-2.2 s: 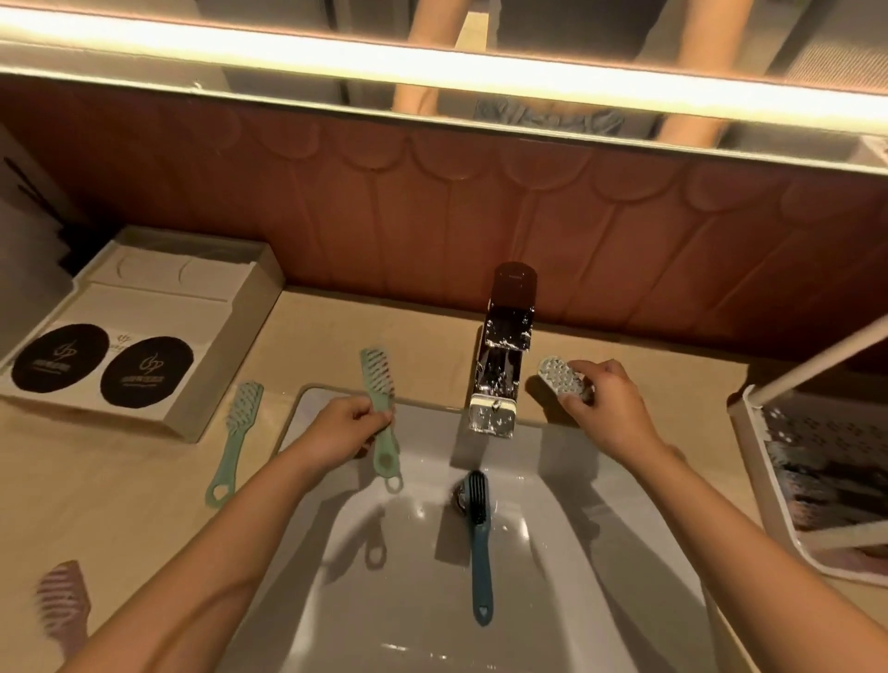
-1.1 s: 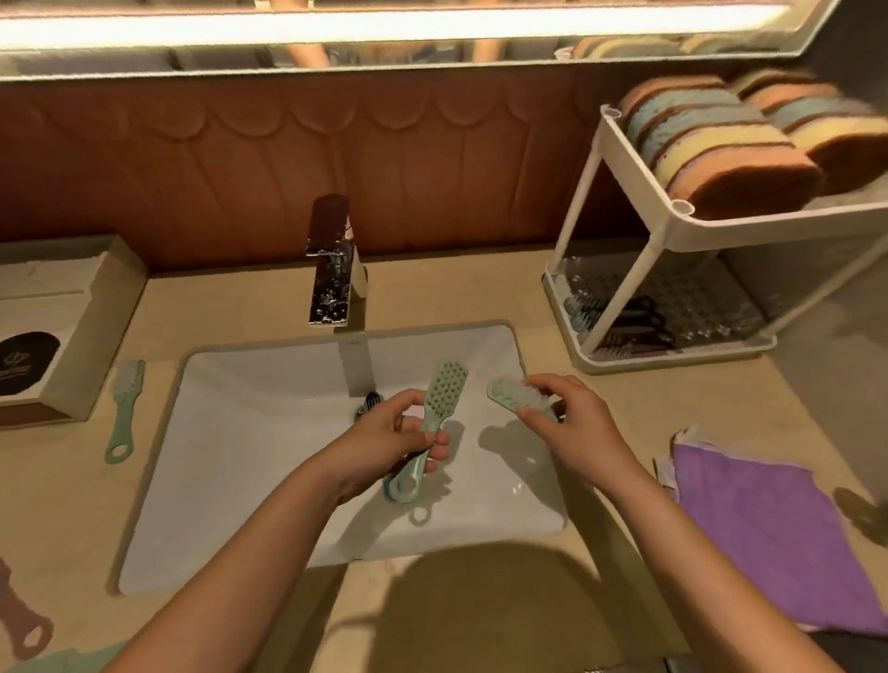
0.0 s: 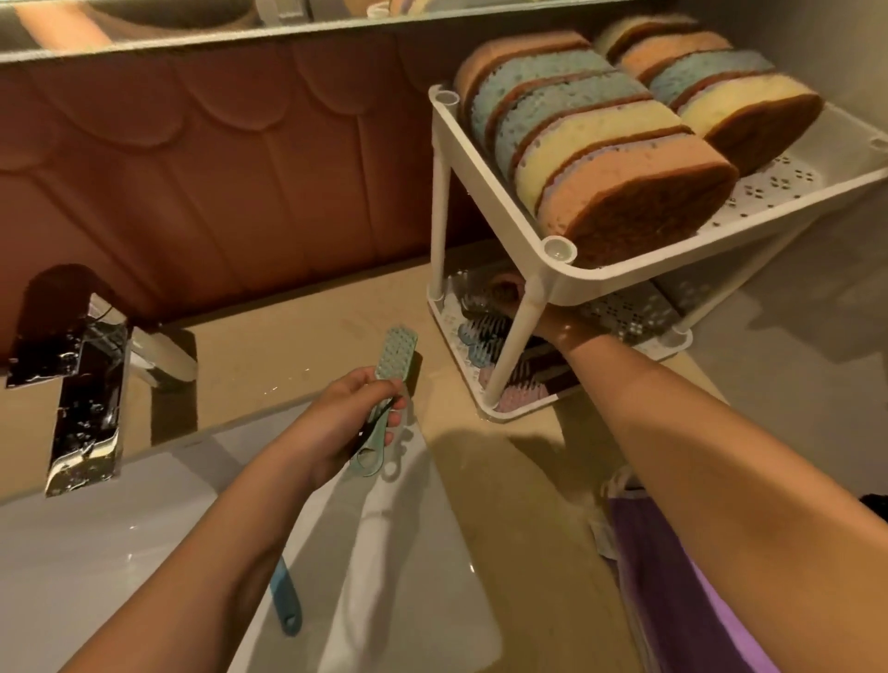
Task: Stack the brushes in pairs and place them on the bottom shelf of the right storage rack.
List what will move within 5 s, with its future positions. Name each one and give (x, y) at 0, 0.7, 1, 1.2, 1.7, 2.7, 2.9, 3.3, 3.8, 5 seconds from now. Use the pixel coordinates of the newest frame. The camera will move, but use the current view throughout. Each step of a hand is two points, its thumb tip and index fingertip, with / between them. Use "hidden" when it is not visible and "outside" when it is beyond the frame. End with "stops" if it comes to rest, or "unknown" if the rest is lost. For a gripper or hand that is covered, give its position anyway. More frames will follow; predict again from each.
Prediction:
light green brush: (384, 398) (368, 404) (368, 410) (369, 410) (393, 428) (601, 371) (590, 343) (573, 366) hidden hidden
left hand: (400, 384)/(407, 379) (383, 388)/(385, 391) (381, 393)/(386, 392) (383, 394)/(388, 393) (389, 397)/(413, 404) (519, 399)/(497, 371) (523, 362)/(507, 340) (520, 350)/(510, 349) (506, 430)/(504, 419) outside

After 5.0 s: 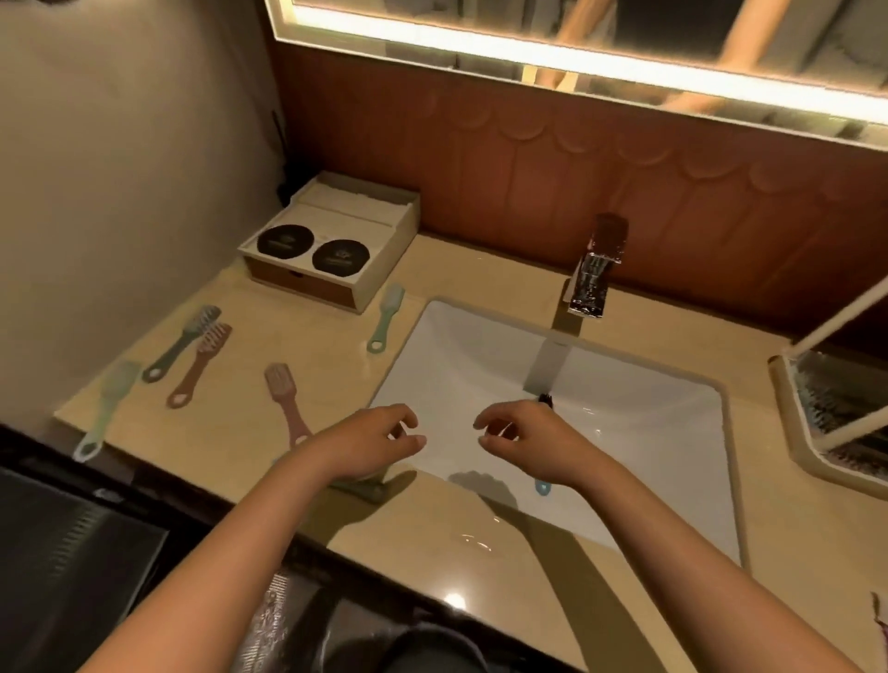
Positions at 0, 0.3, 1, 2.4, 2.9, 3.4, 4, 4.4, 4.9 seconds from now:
light green brush: (386, 318) (386, 318) (386, 318) (425, 330) (505, 387) (610, 403) (710, 420) (838, 464) outside
pink brush: (289, 405) (289, 405) (292, 404) (370, 380) (436, 378) (532, 379) (651, 391) (721, 414) (758, 437)
left hand: (427, 435)/(421, 421) (328, 407)/(322, 409) (299, 393)/(268, 396) (374, 375)/(380, 375) (428, 333)/(463, 359) (566, 373)/(562, 369) (693, 388)/(682, 384) (743, 398)/(760, 413) (783, 416)/(799, 436)
right hand: (477, 433)/(471, 423) (396, 405)/(395, 400) (371, 354)/(377, 347) (455, 358)/(460, 331) (558, 407)/(545, 375) (630, 399)/(625, 383) (711, 404)/(709, 392) (839, 451)/(838, 435) outside

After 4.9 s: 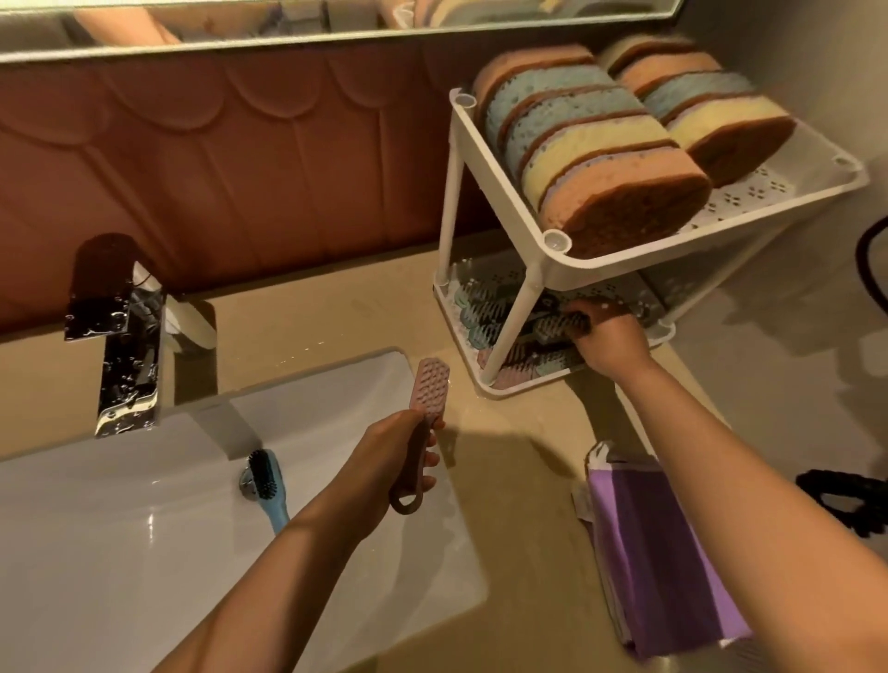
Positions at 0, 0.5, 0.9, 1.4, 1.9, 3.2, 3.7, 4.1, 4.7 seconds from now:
pink brush: (419, 434) (426, 423) (430, 434) (451, 452) (516, 450) (546, 311) (544, 316) hidden hidden
left hand: (425, 404)/(445, 420) (427, 391)/(449, 408) (433, 402)/(456, 416) (436, 413)/(481, 441) (514, 421)/(542, 445) (518, 331)/(509, 328) (520, 331)/(511, 322) (510, 377)/(497, 362) (371, 550)/(363, 517)
right hand: (569, 326)/(564, 311) (550, 329)/(543, 321) (557, 335)/(550, 324) (526, 383)/(512, 364) (522, 409)/(538, 362) (552, 303)/(543, 290) (549, 312)/(531, 304) (557, 349)/(547, 340) (408, 506)/(396, 469)

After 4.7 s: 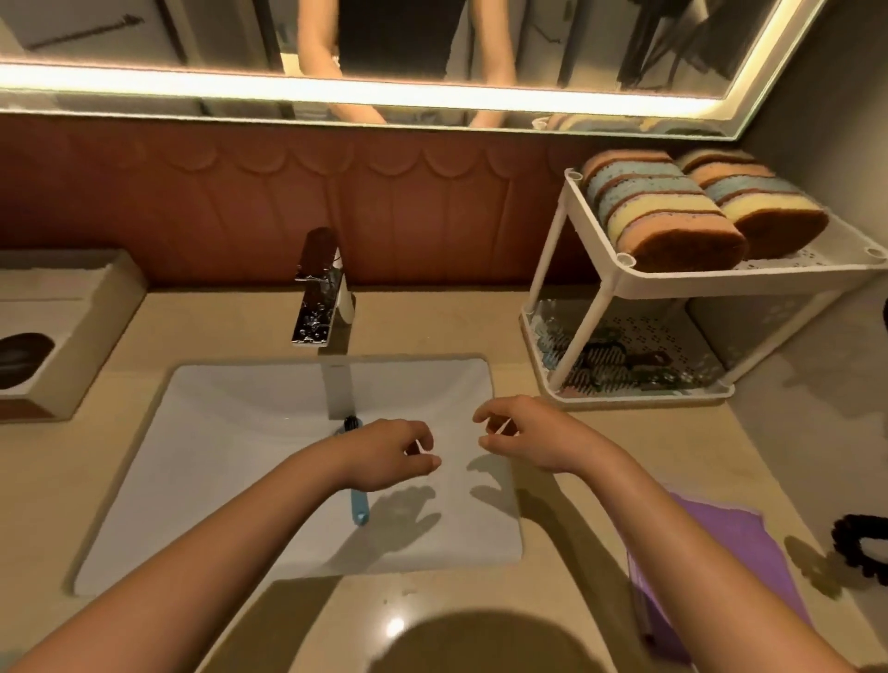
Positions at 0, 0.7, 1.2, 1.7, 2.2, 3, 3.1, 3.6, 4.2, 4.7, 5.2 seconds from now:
gray-blue brush: hidden outside outside outside outside outside outside outside (187, 452) (283, 429) (372, 390)
pink brush: hidden outside outside outside outside outside outside (54, 485) (293, 433) (377, 465) (462, 415)
left hand: (441, 457)/(434, 446) (50, 560)/(59, 550) outside outside outside outside outside outside (176, 449)/(183, 463) (316, 438)/(319, 443) (416, 399)/(407, 407)
right hand: (472, 436)/(466, 416) (150, 526)/(160, 511) outside outside outside outside outside (32, 500)/(22, 516) (316, 449)/(295, 463) (406, 483)/(395, 498) (461, 401)/(464, 368)

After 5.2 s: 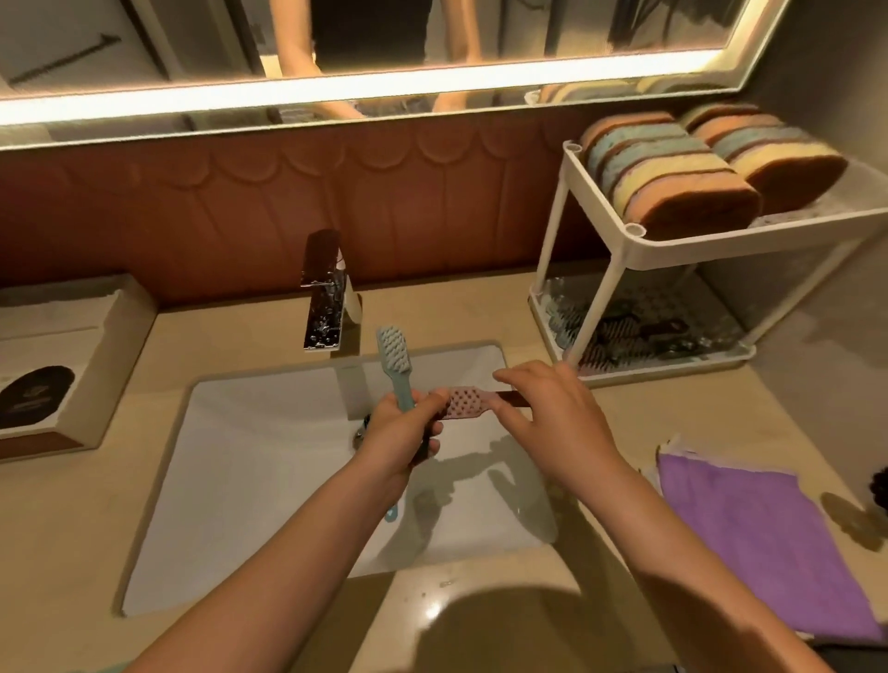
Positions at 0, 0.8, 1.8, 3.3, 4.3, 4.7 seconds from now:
gray-blue brush: (401, 384) (501, 345) (484, 356) (650, 376) (611, 313) (604, 318)
pink brush: (493, 401) (634, 351) (616, 328) hidden hidden hidden
left hand: (446, 389)/(438, 398) (509, 342)/(520, 349) (490, 352)/(508, 358) (603, 363)/(593, 366) (613, 319)/(605, 312) (610, 318)/(601, 316)
right hand: (491, 387)/(491, 355) (624, 343)/(626, 330) (622, 307)/(618, 299) (663, 338)/(666, 326) (626, 281)/(620, 277) (621, 292)/(616, 285)

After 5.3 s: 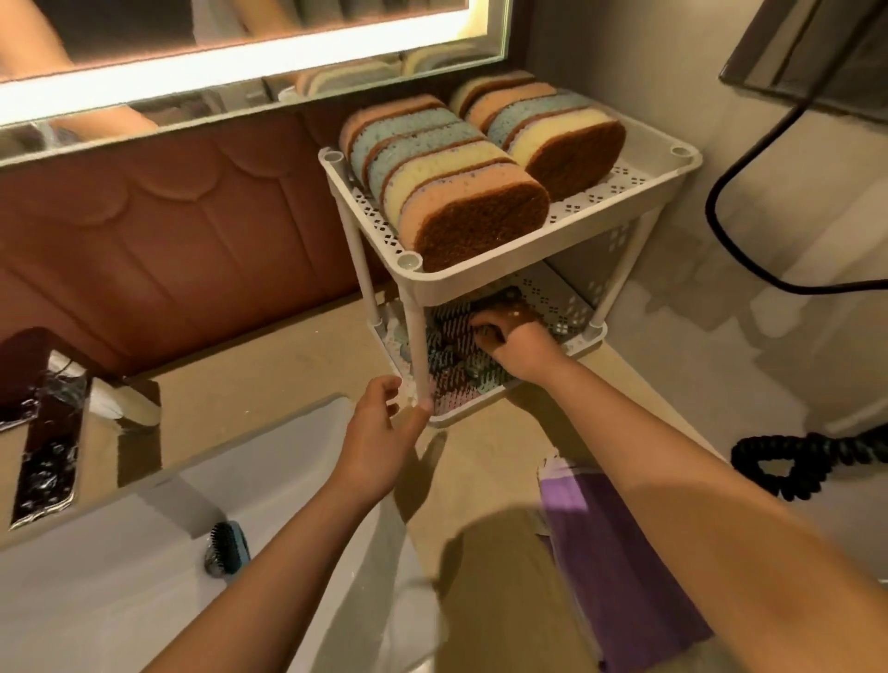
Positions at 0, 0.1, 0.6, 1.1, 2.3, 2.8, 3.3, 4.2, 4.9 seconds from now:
light green brush: hidden hidden hidden outside outside outside outside outside (261, 572)
left hand: (428, 395)/(404, 371) (421, 421)/(401, 397) (294, 618)/(296, 592) outside unknown
right hand: (476, 336)/(471, 323) (475, 350)/(469, 343) (350, 529)/(351, 504) outside outside outside outside (93, 565)/(110, 535) (314, 520)/(355, 473)

